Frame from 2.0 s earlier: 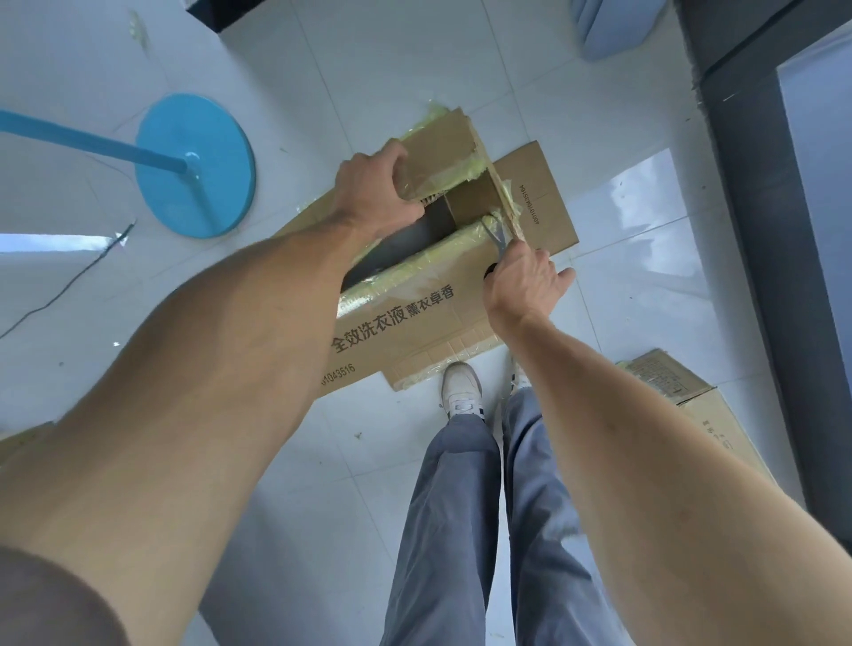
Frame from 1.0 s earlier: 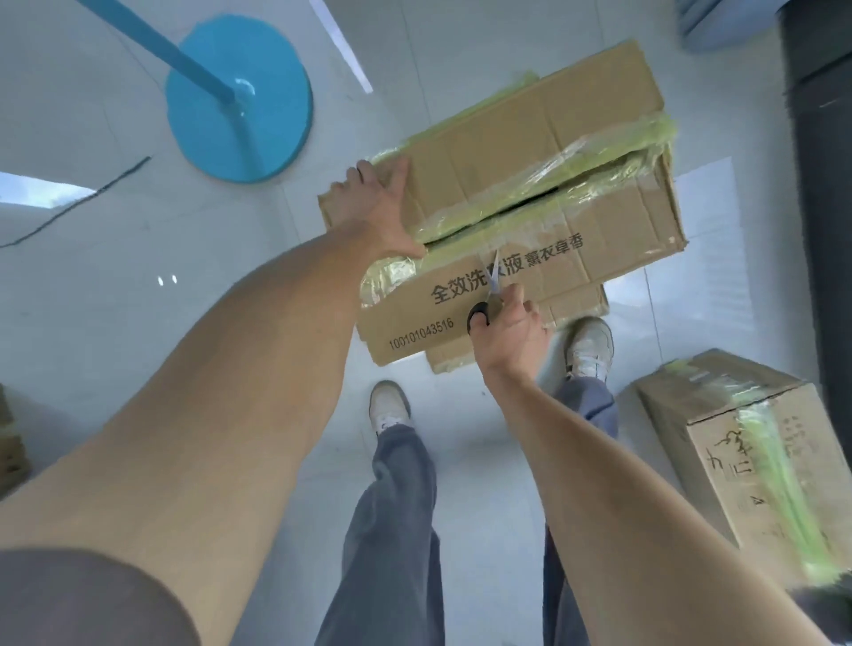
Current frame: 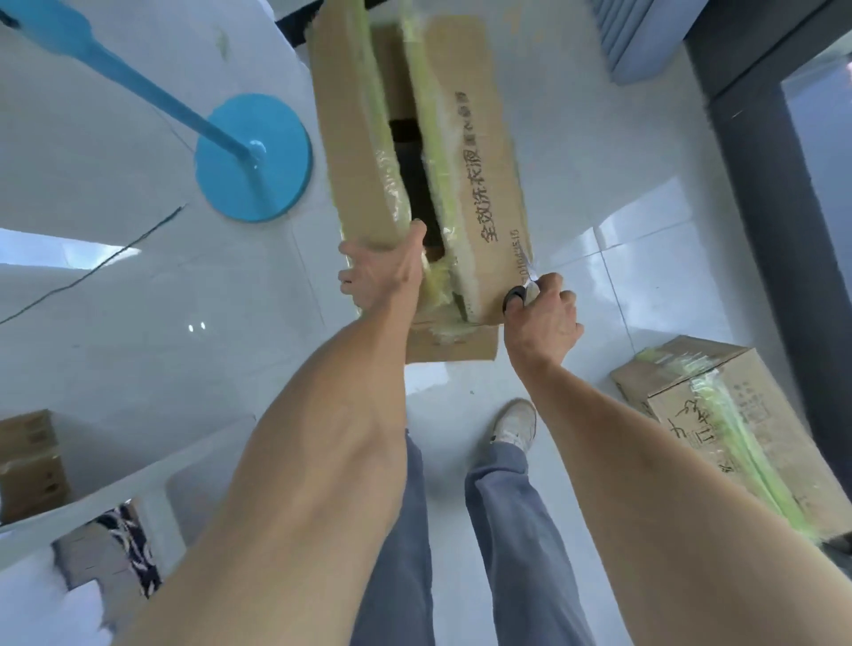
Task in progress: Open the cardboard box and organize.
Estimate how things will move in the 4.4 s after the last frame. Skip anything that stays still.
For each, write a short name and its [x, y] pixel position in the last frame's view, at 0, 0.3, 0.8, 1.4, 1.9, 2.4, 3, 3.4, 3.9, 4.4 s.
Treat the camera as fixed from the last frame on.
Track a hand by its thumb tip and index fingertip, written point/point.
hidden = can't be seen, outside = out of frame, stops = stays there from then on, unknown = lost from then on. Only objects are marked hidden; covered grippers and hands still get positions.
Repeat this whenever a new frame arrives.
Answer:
laundry detergent cardboard box with pink stripe: [423, 180] [406, 268] [410, 268] [410, 265] [404, 259] [408, 265] [398, 271] [412, 261] [415, 261] [419, 264]
black-handled scissors: [526, 284] [550, 270] [513, 297] [475, 293] [476, 280] [505, 272] [584, 297] [464, 287] [458, 270] [483, 268]
left hand: [420, 228]/[357, 250] [432, 274]/[423, 325] [437, 274]/[425, 253] [426, 271]/[417, 197] [423, 274]/[415, 204] [429, 281]/[415, 217] [426, 284]/[408, 218] [458, 279]/[447, 192] [439, 265]/[448, 185] [442, 271]/[447, 197]
right hand: [526, 294]/[539, 288] [551, 284]/[562, 280] [514, 309]/[522, 301] [475, 306]/[488, 304] [466, 297]/[488, 285] [501, 295]/[490, 293] [584, 295]/[605, 305] [465, 284]/[456, 287] [451, 268]/[444, 280] [476, 258]/[466, 266]

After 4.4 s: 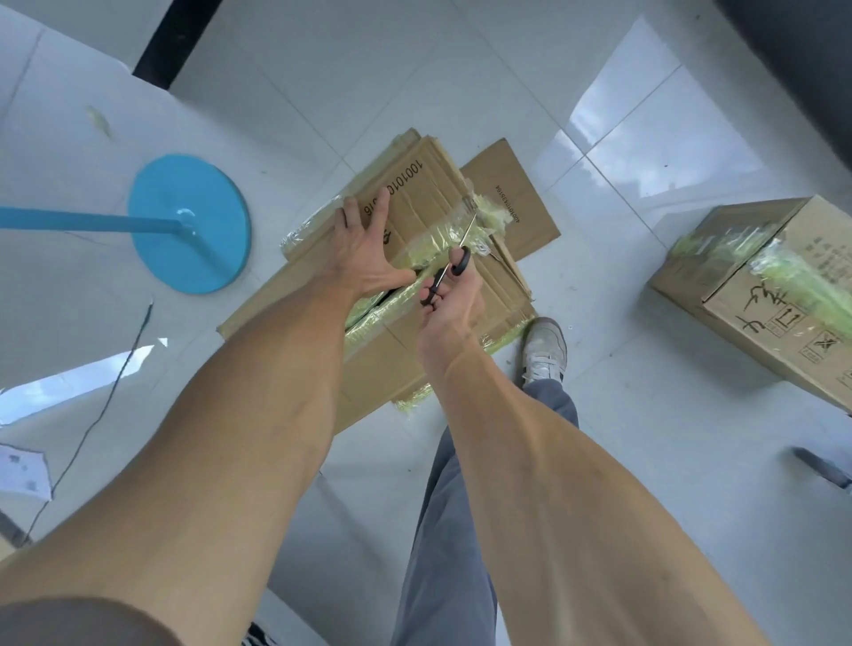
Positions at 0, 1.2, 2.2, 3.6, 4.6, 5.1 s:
laundry detergent cardboard box with pink stripe: [386, 280] [392, 272] [390, 270] [387, 280] [375, 289] [369, 284]
black-handled scissors: [454, 260] [456, 274] [459, 244] [492, 224] [636, 312] outside
left hand: [413, 277]/[382, 190] [440, 256]/[405, 176] [421, 252]/[398, 176] [404, 250]/[387, 190] [519, 244]/[518, 240] [798, 346]/[794, 345]
right hand: [441, 252]/[434, 265] [432, 265]/[433, 279] [438, 230]/[436, 244] [460, 226]/[481, 239] [608, 322]/[621, 319] [798, 360]/[797, 357]

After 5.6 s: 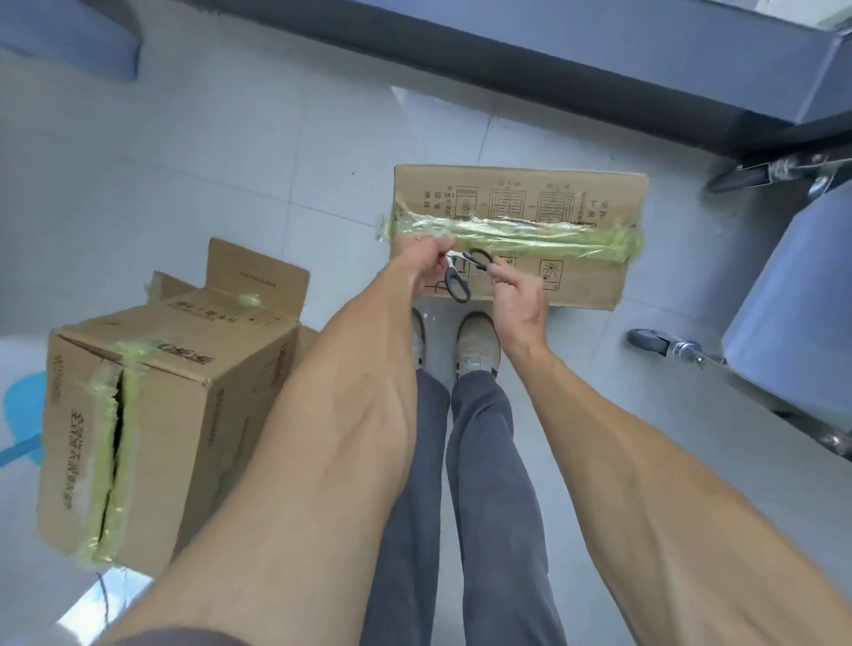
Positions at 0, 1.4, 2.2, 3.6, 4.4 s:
laundry detergent cardboard box with pink stripe: [166, 406] [166, 406] [190, 398] [167, 342] [226, 338]
black-handled scissors: [461, 266] [474, 252] stops
left hand: [455, 246]/[446, 248] [222, 417]/[226, 406] [209, 554]/[212, 539] [184, 487]/[199, 475] [198, 476]/[181, 472]
right hand: [500, 291]/[489, 268] [244, 396]/[240, 398] [146, 523]/[125, 493] [152, 383]/[166, 376] [222, 443]/[219, 421]

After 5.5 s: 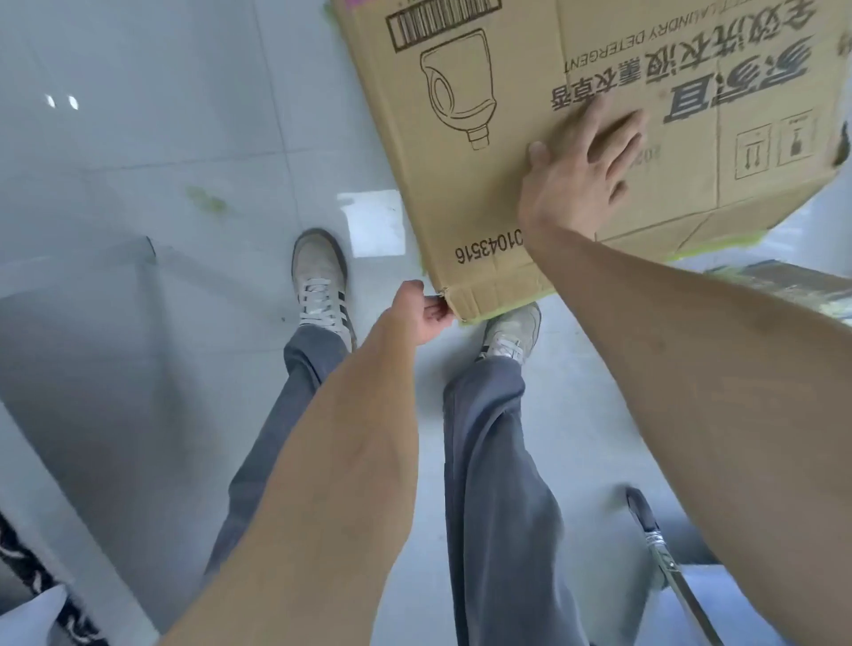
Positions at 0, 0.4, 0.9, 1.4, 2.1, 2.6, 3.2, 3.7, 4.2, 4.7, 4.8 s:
laundry detergent cardboard box with pink stripe: [599, 120] [601, 92] [627, 86] [656, 123] [634, 91] [610, 92] [558, 105] [680, 65] [694, 82] [665, 105] [662, 99]
left hand: [427, 287]/[449, 299] [413, 224]/[431, 232] [430, 232]/[457, 227] [476, 271]/[500, 254] [431, 296]/[427, 303] [438, 15]/outside [402, 62]/outside [491, 120]/[467, 112] [478, 175]/[457, 159] [471, 198]/[453, 215] [447, 192]/[429, 206]
right hand: [547, 146]/[611, 101] [569, 112]/[627, 76] [603, 169]/[666, 107] [588, 173]/[643, 158] [534, 214]/[587, 181] [498, 253]/[545, 189] [443, 246]/[499, 197] [516, 212]/[555, 153] [585, 204]/[609, 177] [523, 244]/[541, 242] [516, 256]/[529, 257]

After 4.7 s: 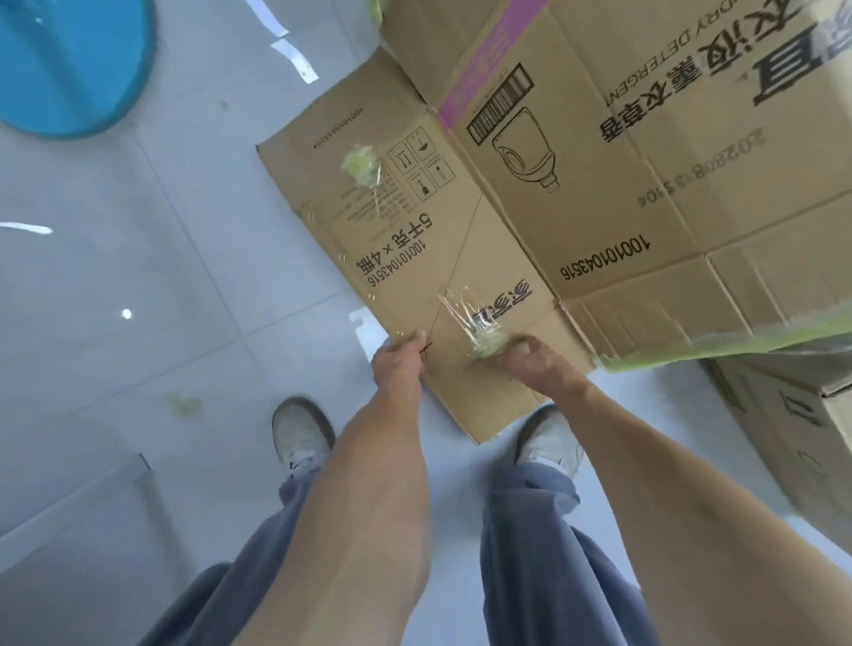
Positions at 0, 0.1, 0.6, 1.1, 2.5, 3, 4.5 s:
laundry detergent cardboard box with pink stripe: [586, 180] [577, 178] [421, 129] [455, 148] [421, 113] [372, 139] [278, 186]
left hand: [426, 329]/[414, 350] [396, 334]/[384, 353] [150, 294]/[118, 274] [507, 231]/[484, 176] [578, 228]/[557, 217] [535, 195]/[531, 193] [278, 245]/[261, 215]
right hand: [496, 360]/[520, 346] [492, 377]/[510, 368] [449, 290]/[462, 247] [715, 350]/[739, 362] [526, 307]/[531, 311] [429, 309]/[397, 288] [388, 334]/[390, 316]

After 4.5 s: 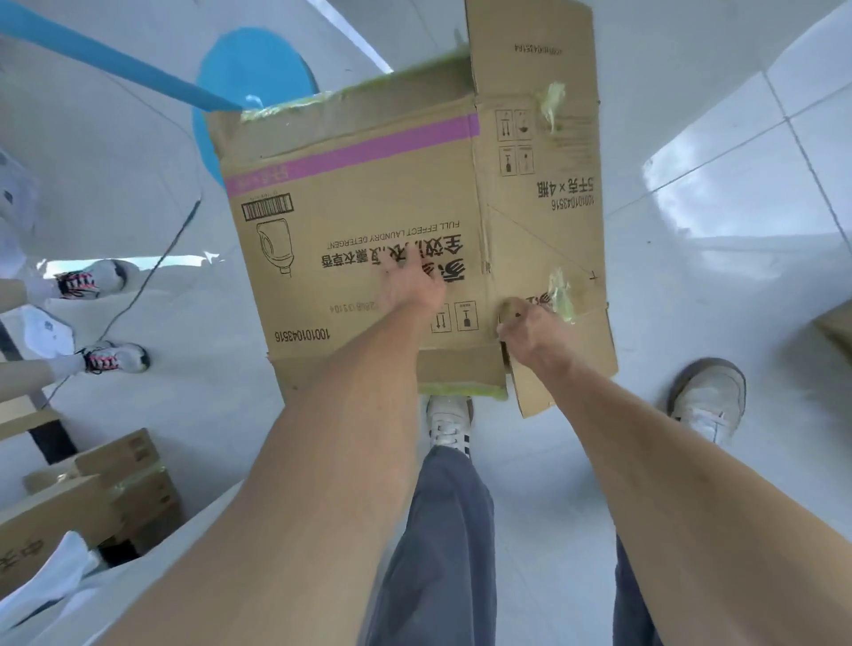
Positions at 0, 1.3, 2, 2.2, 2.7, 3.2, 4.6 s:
laundry detergent cardboard box with pink stripe: [426, 226] [419, 223] [488, 134] [493, 65] outside outside outside
left hand: [428, 268]/[413, 247] [292, 288]/[264, 311] [281, 247]/[263, 266] [276, 202]/[254, 227] [292, 32]/[283, 79] [380, 105]/[354, 137] outside
right hand: [508, 326]/[508, 311] [525, 262]/[587, 251] [714, 114]/[758, 73] outside outside outside outside

